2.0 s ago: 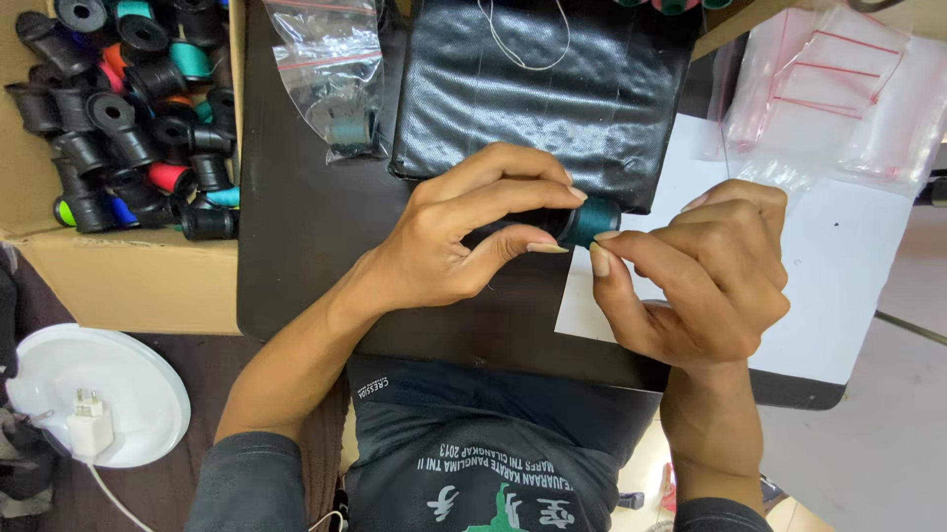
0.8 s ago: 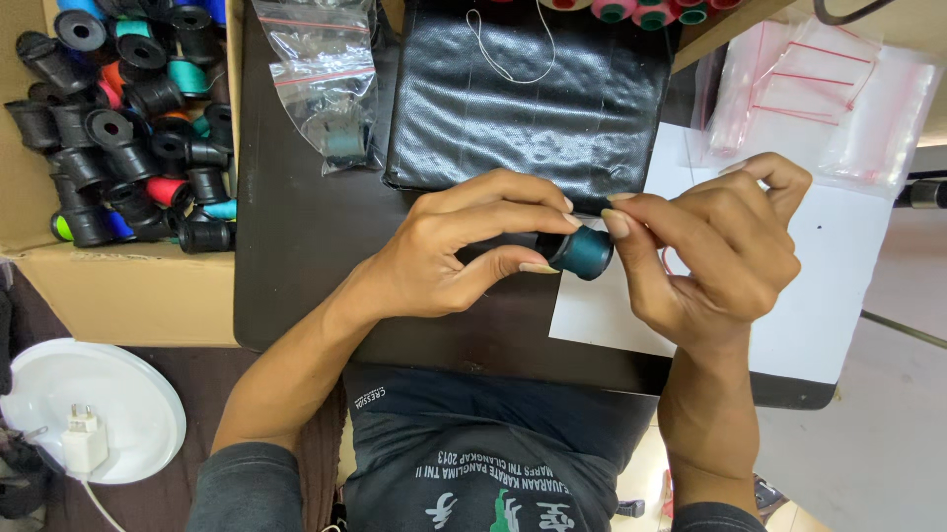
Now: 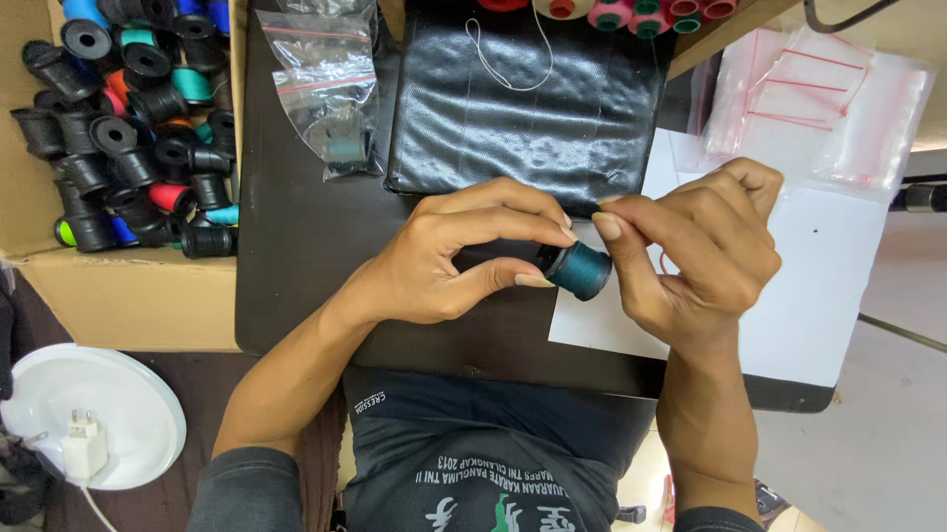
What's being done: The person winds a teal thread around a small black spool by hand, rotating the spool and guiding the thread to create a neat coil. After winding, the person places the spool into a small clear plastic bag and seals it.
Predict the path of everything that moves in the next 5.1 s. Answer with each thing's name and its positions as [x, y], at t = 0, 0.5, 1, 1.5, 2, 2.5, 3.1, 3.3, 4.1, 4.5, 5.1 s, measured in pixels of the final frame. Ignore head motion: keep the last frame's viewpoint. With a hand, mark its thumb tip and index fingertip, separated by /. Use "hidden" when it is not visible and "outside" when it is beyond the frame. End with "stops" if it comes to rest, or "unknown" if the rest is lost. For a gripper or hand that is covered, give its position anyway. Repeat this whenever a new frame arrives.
black spool of teal thread: [579, 270] [578, 277] [571, 274] [569, 274] [573, 276] [566, 265] [561, 233] [558, 214] [548, 208] [557, 216] [580, 241]
left hand: [539, 270]/[566, 240] [542, 282]/[569, 240] [535, 278]/[556, 239] [535, 274]/[564, 247] [539, 301]/[563, 248] [532, 287]/[554, 234] [539, 268]/[532, 200] [537, 250]/[520, 184] [531, 244]/[507, 179] [535, 246]/[526, 185] [553, 272]/[565, 215]
right hand: [606, 204]/[609, 208] [599, 202]/[603, 209] [597, 203]/[591, 217] [594, 202]/[590, 215] [595, 203]/[591, 214] [592, 214]/[574, 226] [574, 221]/[575, 245] [565, 228]/[556, 255] [532, 261]/[522, 256] [555, 285]/[546, 287] [590, 249]/[582, 254]

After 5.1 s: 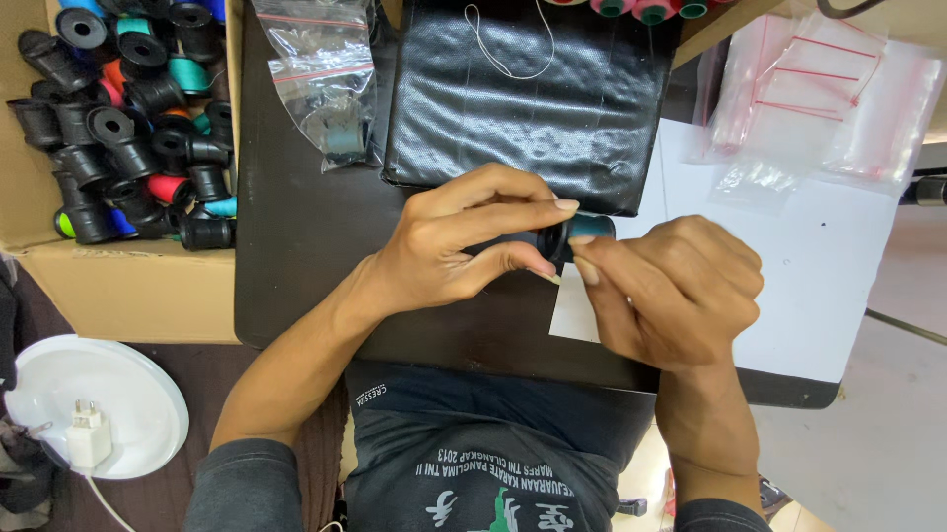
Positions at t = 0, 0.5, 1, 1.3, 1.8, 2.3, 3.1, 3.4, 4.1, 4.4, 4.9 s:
black spool of teal thread: [582, 233] [578, 250] [580, 242] [582, 254] [587, 265] [583, 269] [563, 211] [563, 201] [576, 214] [578, 221] [580, 230]
left hand: [554, 265]/[566, 207] [552, 267]/[573, 217] [549, 264]/[570, 207] [554, 270]/[574, 220] [550, 280]/[574, 233] [544, 278]/[566, 239] [537, 241]/[527, 182] [538, 230]/[526, 173] [545, 236]/[550, 187] [549, 242]/[556, 195] [547, 250]/[568, 205]
right hand: [591, 242]/[583, 247] [613, 214]/[607, 213] [625, 218]/[626, 218] [619, 214]/[614, 207] [612, 207]/[608, 197] [610, 190]/[592, 206] [560, 215]/[560, 239] [547, 227]/[549, 245] [571, 263]/[566, 269] [579, 256]/[575, 270] [592, 241]/[589, 249]

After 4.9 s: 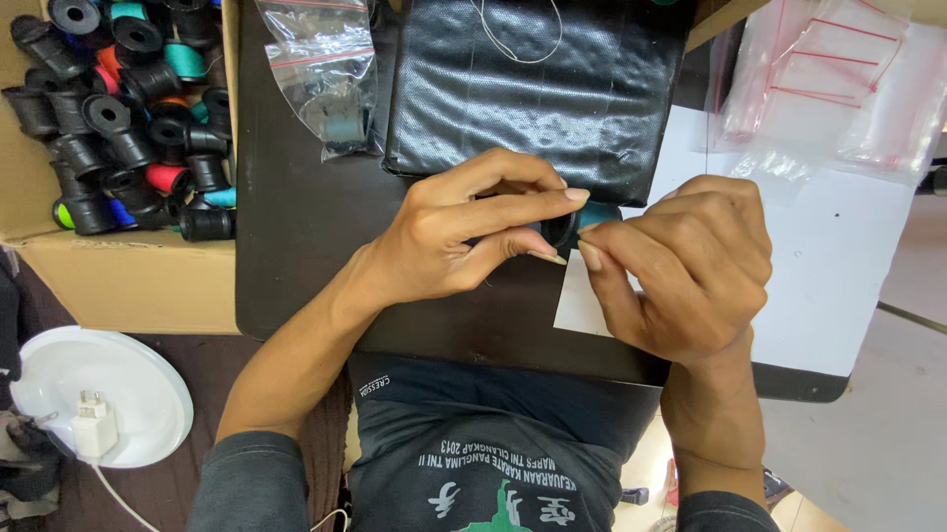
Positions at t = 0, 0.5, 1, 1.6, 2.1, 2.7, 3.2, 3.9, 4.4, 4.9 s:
black spool of teal thread: [587, 222] [585, 239] [590, 259] [589, 269] [577, 249] [567, 192] [561, 171] [581, 180] [557, 194] [542, 204]
left hand: [553, 242]/[575, 196] [552, 249]/[577, 207] [556, 267]/[579, 226] [552, 273]/[577, 234] [536, 265]/[557, 212] [529, 221]/[533, 157] [548, 217]/[528, 169] [560, 222]/[547, 206] [553, 238]/[534, 146] [555, 225]/[550, 167]
right hand: [599, 233]/[597, 241] [613, 211]/[610, 211] [620, 202]/[624, 199] [618, 195]/[610, 204] [614, 195]/[600, 215] [558, 210]/[574, 236] [570, 214]/[570, 223] [557, 223]/[595, 227] [538, 235]/[589, 207] [542, 228]/[573, 208]

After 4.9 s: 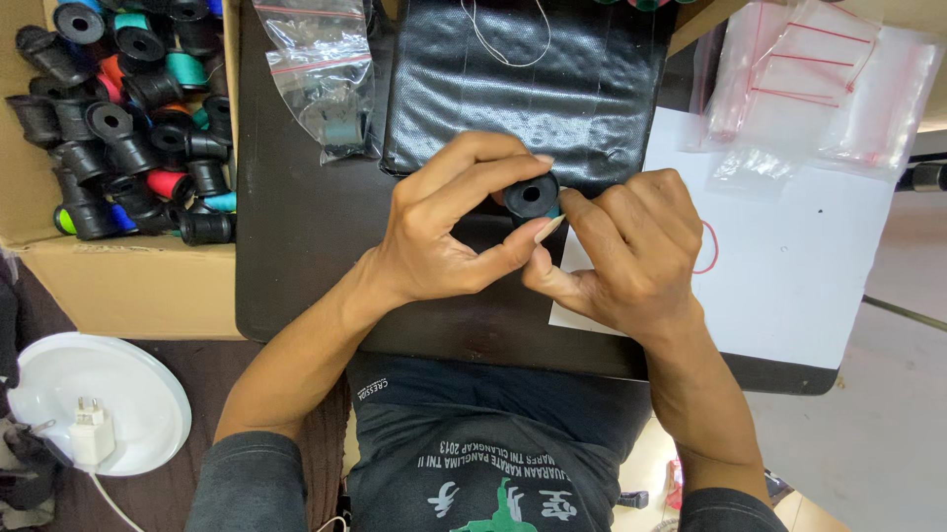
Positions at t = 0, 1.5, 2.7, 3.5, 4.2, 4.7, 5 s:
black spool of teal thread: [534, 199] [535, 166] [513, 186] [539, 236] [550, 146] [540, 145] [541, 149]
left hand: [547, 219]/[541, 163] [538, 205]/[511, 166] [482, 196]/[504, 153] [524, 242]/[552, 192] [517, 176]/[549, 174] [511, 159]/[538, 175] [514, 167]/[538, 179]
right hand: [534, 224]/[564, 204] [581, 206]/[584, 212] [573, 215]/[575, 225] [576, 220]/[592, 242] [587, 203]/[591, 213] [601, 215]/[602, 227] [567, 224]/[566, 232]

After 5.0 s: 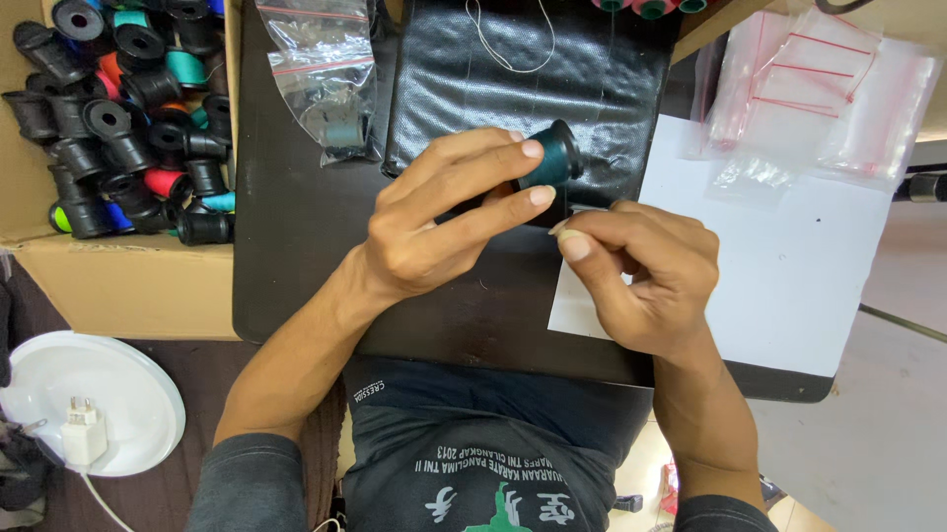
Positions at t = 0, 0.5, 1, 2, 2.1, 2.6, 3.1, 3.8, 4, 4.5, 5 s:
black spool of teal thread: [546, 157] [547, 153] [550, 160] [537, 167] [529, 157] [510, 145] [509, 146] [534, 210] [535, 230] [560, 263] [566, 174]
left hand: [519, 174]/[543, 187] [524, 175]/[544, 183] [523, 192]/[538, 187] [523, 211]/[514, 165] [518, 207]/[501, 151] [496, 199]/[472, 139] [495, 197]/[475, 137] [489, 214]/[519, 172] [494, 222]/[536, 179] [539, 262]/[574, 233] [527, 204]/[562, 199]
right hand: [571, 231]/[569, 239] [594, 228]/[591, 233] [582, 225]/[582, 234] [577, 221]/[572, 224] [577, 221]/[569, 220] [565, 226]/[561, 231] [579, 234]/[567, 234] [591, 226]/[587, 242] [586, 230]/[586, 243] [608, 221]/[613, 251] [601, 216]/[623, 198]

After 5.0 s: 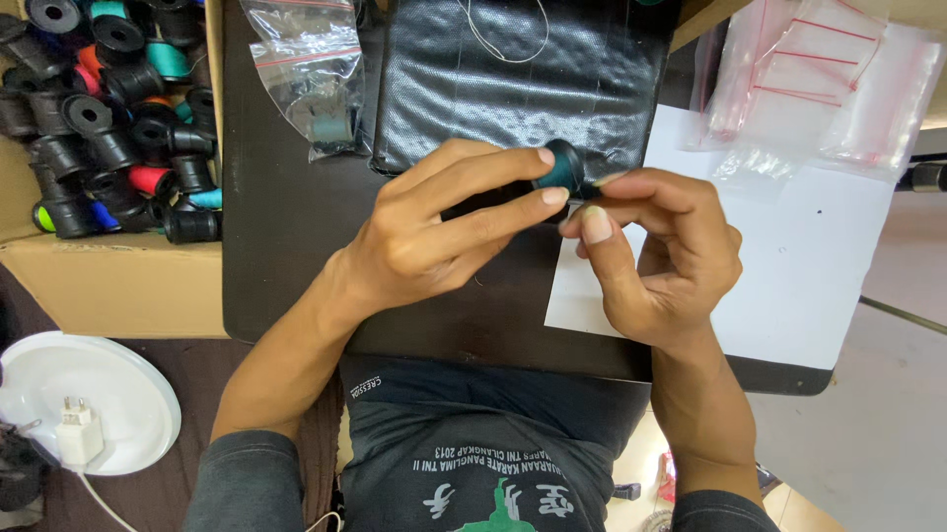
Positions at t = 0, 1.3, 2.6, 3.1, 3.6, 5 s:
black spool of teal thread: [558, 168] [542, 174] [521, 159] [518, 162] [518, 172] [530, 240]
left hand: [518, 200]/[554, 194] [522, 199]/[523, 199] [509, 218]/[487, 154] [508, 218]/[485, 154] [489, 219]/[481, 158] [485, 250]/[523, 195]
right hand: [595, 211]/[617, 192] [588, 217]/[589, 220] [571, 219]/[570, 218] [574, 221]/[573, 219] [571, 224]/[570, 222] [572, 242]/[575, 245]

